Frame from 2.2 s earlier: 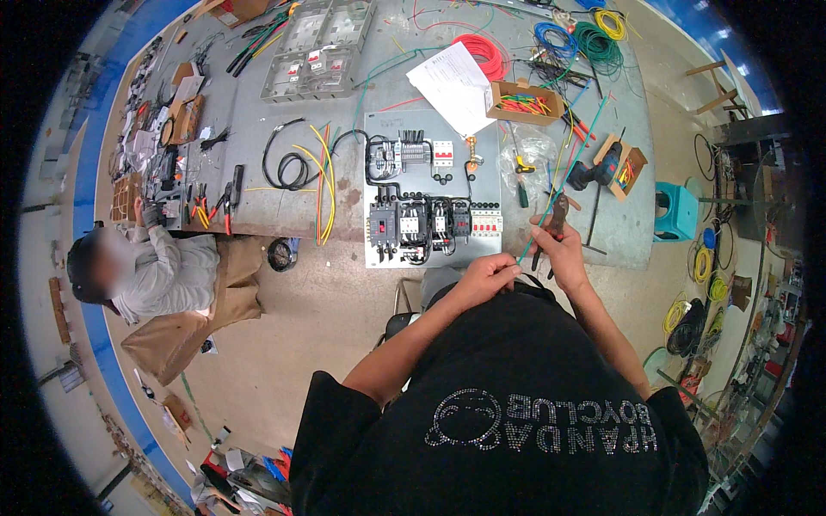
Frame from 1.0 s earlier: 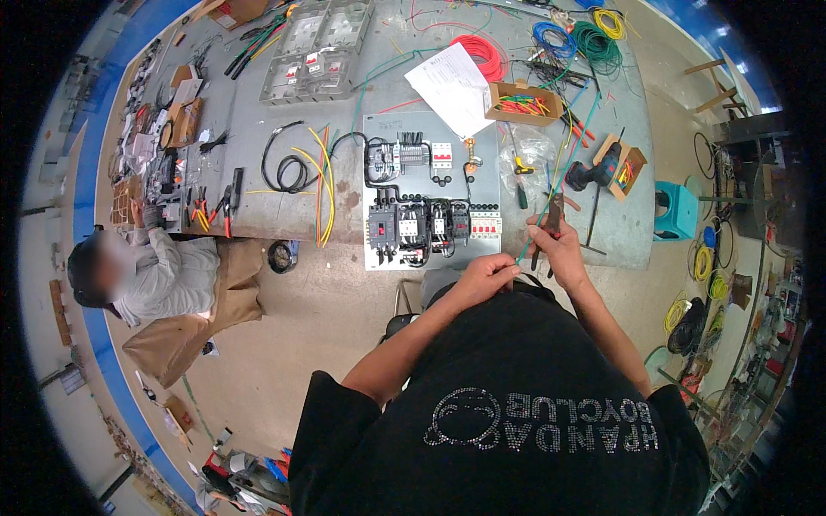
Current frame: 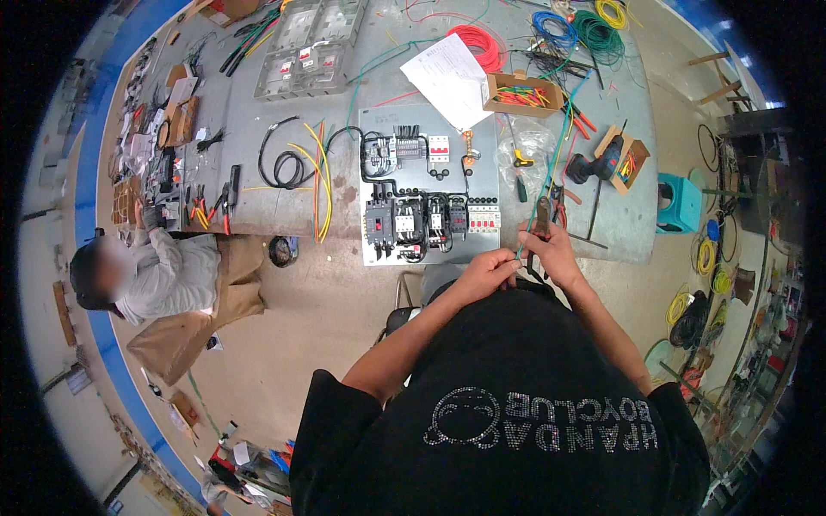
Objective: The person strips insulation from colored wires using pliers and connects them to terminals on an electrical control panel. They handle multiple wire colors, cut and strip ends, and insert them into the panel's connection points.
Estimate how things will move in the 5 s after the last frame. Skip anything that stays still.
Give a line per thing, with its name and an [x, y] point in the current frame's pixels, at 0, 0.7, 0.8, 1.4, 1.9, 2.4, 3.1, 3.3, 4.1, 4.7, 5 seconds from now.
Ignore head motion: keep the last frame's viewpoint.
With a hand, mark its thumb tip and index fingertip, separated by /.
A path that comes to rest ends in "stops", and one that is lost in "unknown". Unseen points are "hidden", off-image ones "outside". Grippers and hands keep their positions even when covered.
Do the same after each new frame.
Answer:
dark-handled pliers: [541, 224] [542, 223] [544, 224] [554, 237] [556, 222] [553, 206] [550, 217] [550, 217] [540, 215] [547, 276] [543, 292]
green and yellow wire pair: [539, 200] [542, 199] [547, 196] [552, 195] [544, 192] [541, 192] [541, 192] [541, 192] [540, 195] [556, 239] [557, 250]
left hand: [519, 263]/[518, 273] [518, 263]/[517, 271] [518, 263]/[517, 271] [477, 270]/[481, 267] [437, 284]/[438, 283] [412, 328]/[413, 327] [408, 353]/[407, 350] [407, 353]/[406, 350] [411, 290]/[411, 289] [390, 104]/[387, 101] [389, 103]/[388, 100]
right hand: [524, 235]/[523, 232] [524, 234]/[523, 231] [523, 236]/[522, 231] [538, 244]/[544, 249] [543, 232]/[548, 232] [537, 223]/[543, 225] [529, 226]/[535, 225] [531, 224]/[536, 224] [531, 224]/[535, 227] [534, 279]/[538, 287] [529, 296]/[532, 299]

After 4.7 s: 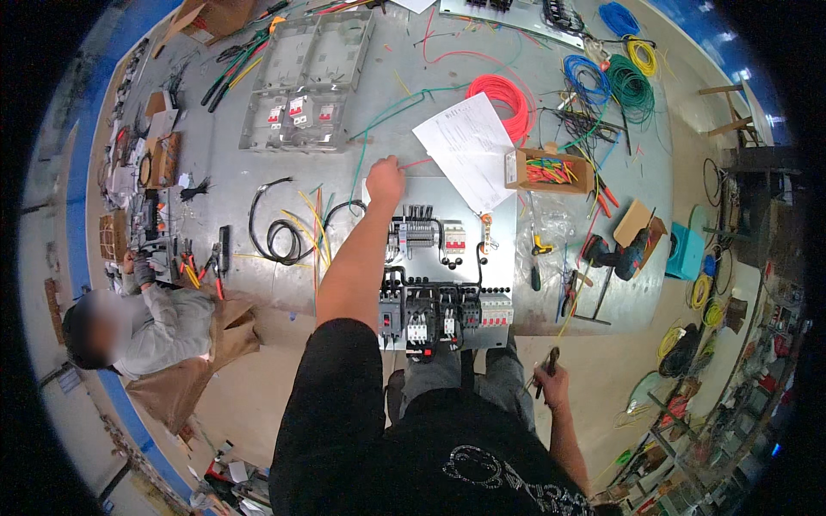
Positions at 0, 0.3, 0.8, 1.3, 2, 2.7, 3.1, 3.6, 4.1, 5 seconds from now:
dark-handled pliers: [551, 365] [546, 381] [551, 372] [549, 351] [557, 332] [546, 336] [549, 330] [549, 329] [553, 323] [552, 303]
green and yellow wire pair: [564, 329] [564, 340] [566, 330] [564, 312] [567, 295] [553, 303] [550, 300] [551, 299] [555, 297] [555, 279]
short red wire: [416, 164] [413, 155] [399, 116] [398, 143] [392, 117] [439, 116] stops
printed white paper sheet: [467, 148] [467, 148] [467, 148] [467, 148] [467, 148] [478, 165] [510, 195] [503, 183] [451, 159] [451, 159]
left hand: [398, 170]/[394, 166] [395, 164]/[394, 158] [387, 139]/[382, 138] [395, 192]/[401, 192] [382, 149]/[372, 138] [458, 146]/[457, 139] [512, 228]/[513, 226] [505, 212]/[506, 208] [438, 129]/[432, 108] [529, 327]/[527, 343]
right hand: [539, 368]/[541, 375] [533, 384]/[535, 387] [538, 376]/[540, 379] [536, 359]/[539, 361] [546, 338]/[549, 340] [538, 341]/[541, 345] [538, 334]/[543, 335] [538, 333]/[543, 336] [541, 327]/[546, 329] [537, 306]/[537, 310]

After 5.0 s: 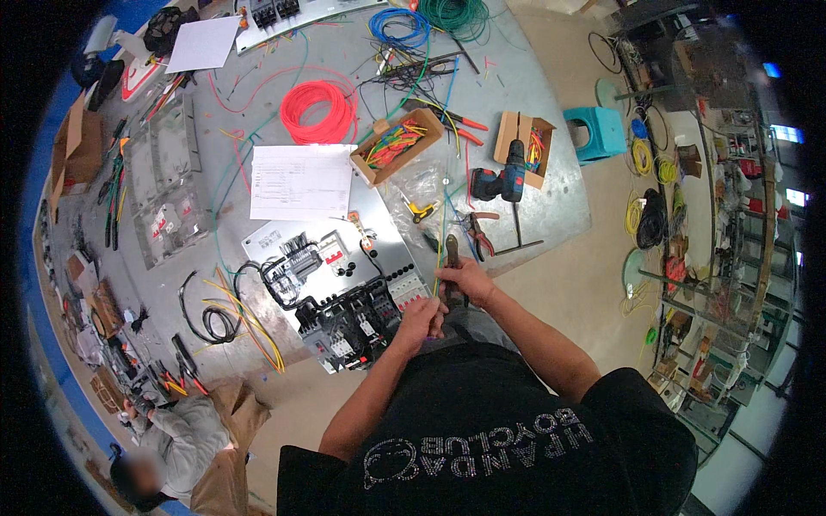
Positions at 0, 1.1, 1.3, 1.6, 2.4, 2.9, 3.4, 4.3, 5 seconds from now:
dark-handled pliers: [453, 262] [437, 298] [444, 297] [464, 282] [482, 272] [484, 256] [519, 267] [515, 288] [546, 309]
green and yellow wire pair: [441, 239] [416, 282] [422, 284] [443, 279] [464, 269] [467, 270] [464, 318] [436, 270] [448, 224]
left hand: [436, 297]/[444, 311] [432, 356]/[446, 356] [443, 356]/[458, 358] [464, 351]/[475, 356] [470, 346]/[475, 350] [449, 359]/[451, 364] [416, 377]/[412, 383] [423, 352]/[426, 353] [441, 286]/[442, 288]
right hand: [438, 272]/[442, 275] [426, 312]/[424, 307] [432, 314]/[429, 308] [449, 299]/[446, 294] [464, 291]/[465, 282] [464, 275]/[464, 267] [504, 272]/[502, 269] [502, 295]/[504, 302] [537, 313]/[535, 319]

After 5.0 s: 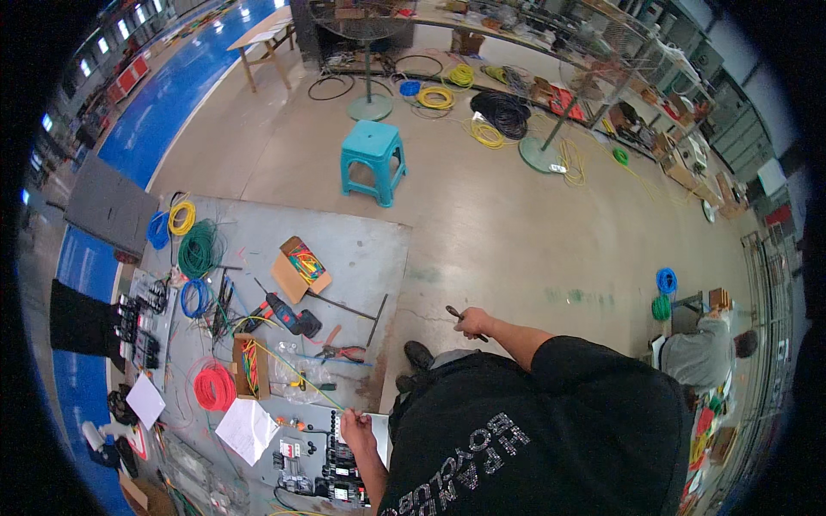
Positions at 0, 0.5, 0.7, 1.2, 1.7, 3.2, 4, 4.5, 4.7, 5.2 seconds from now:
dark-handled pliers: [461, 317] [490, 347] [499, 354] [503, 330] [540, 273] [509, 95] [442, 40] [434, 69] [428, 72] [420, 75]
green and yellow wire pair: [303, 378] [314, 373] [316, 370] [329, 379] hidden hidden hidden hidden hidden hidden
left hand: [345, 410]/[351, 409] [355, 404]/[358, 404] [359, 403]/[361, 403] [364, 402]/[367, 405] [415, 331]/[409, 339] [424, 98]/[425, 101] [450, 38]/[436, 39] [437, 67]/[436, 70] [431, 67]/[431, 73] [425, 70]/[424, 77]
right hand: [456, 331]/[464, 333] [484, 362]/[494, 362] [496, 367]/[502, 366] [505, 339]/[508, 339] [532, 276]/[539, 288] [502, 95]/[507, 99] [438, 39]/[440, 46] [442, 65]/[444, 65] [446, 63]/[447, 61] [438, 58]/[438, 55]

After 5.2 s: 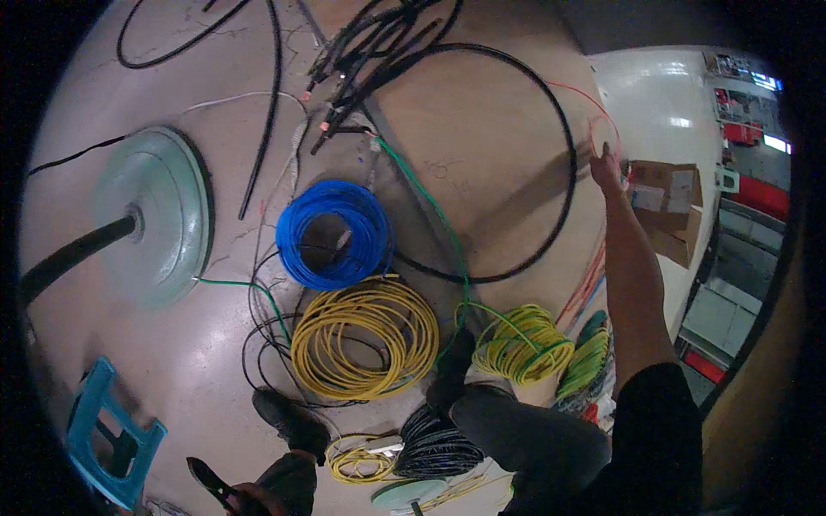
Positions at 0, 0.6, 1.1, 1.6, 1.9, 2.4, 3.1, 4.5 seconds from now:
dark-handled pliers: [226, 493] outside outside hidden hidden hidden hidden hidden
long red wire: [603, 129] [656, 283] hidden hidden hidden hidden hidden hidden
left hand: outside/[252, 490] outside/[299, 505] outside unknown
right hand: [584, 150]/[597, 142] [574, 248]/[573, 250] outside unknown

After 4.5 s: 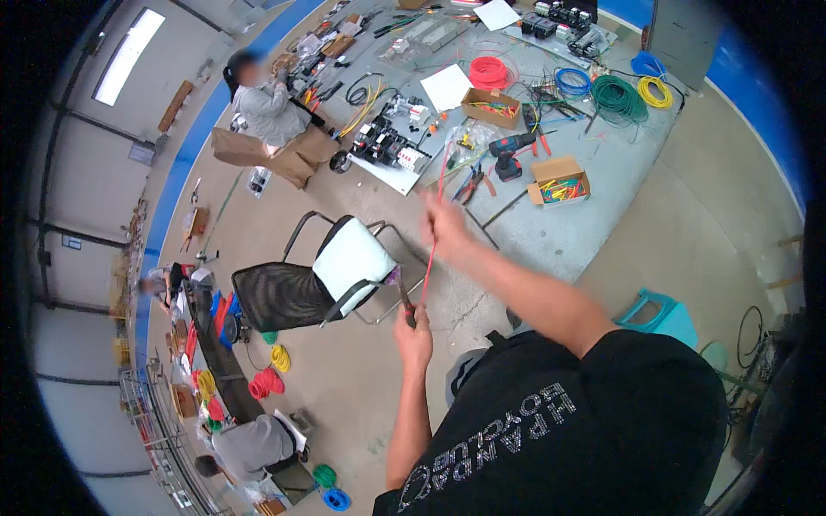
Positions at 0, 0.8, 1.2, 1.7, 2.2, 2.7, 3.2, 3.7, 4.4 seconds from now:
dark-handled pliers: [408, 310] [353, 277] [330, 262] [259, 227] [269, 165] [284, 139] [279, 129] [282, 132] [288, 145]
green and yellow wire pair: hidden [459, 164] [459, 164] [459, 164] [467, 169] [414, 137] stops
long red wire: [431, 258] [419, 209] [390, 201] [291, 155] [318, 115] [328, 99] [315, 91] [324, 90] [320, 116]
left hand: [423, 307]/[423, 310] [349, 287]/[347, 278] [330, 267]/[328, 266] [273, 223]/[274, 226] [283, 165]/[280, 169] [297, 141]/[294, 145] [289, 131]/[287, 136] [293, 133]/[291, 138] [298, 146]/[299, 150]
right hand: [426, 195]/[419, 198] [528, 79]/[520, 82] [506, 66]/[494, 69] [468, 188]/[473, 195] [477, 183]/[478, 189] [425, 160]/[429, 162] stops

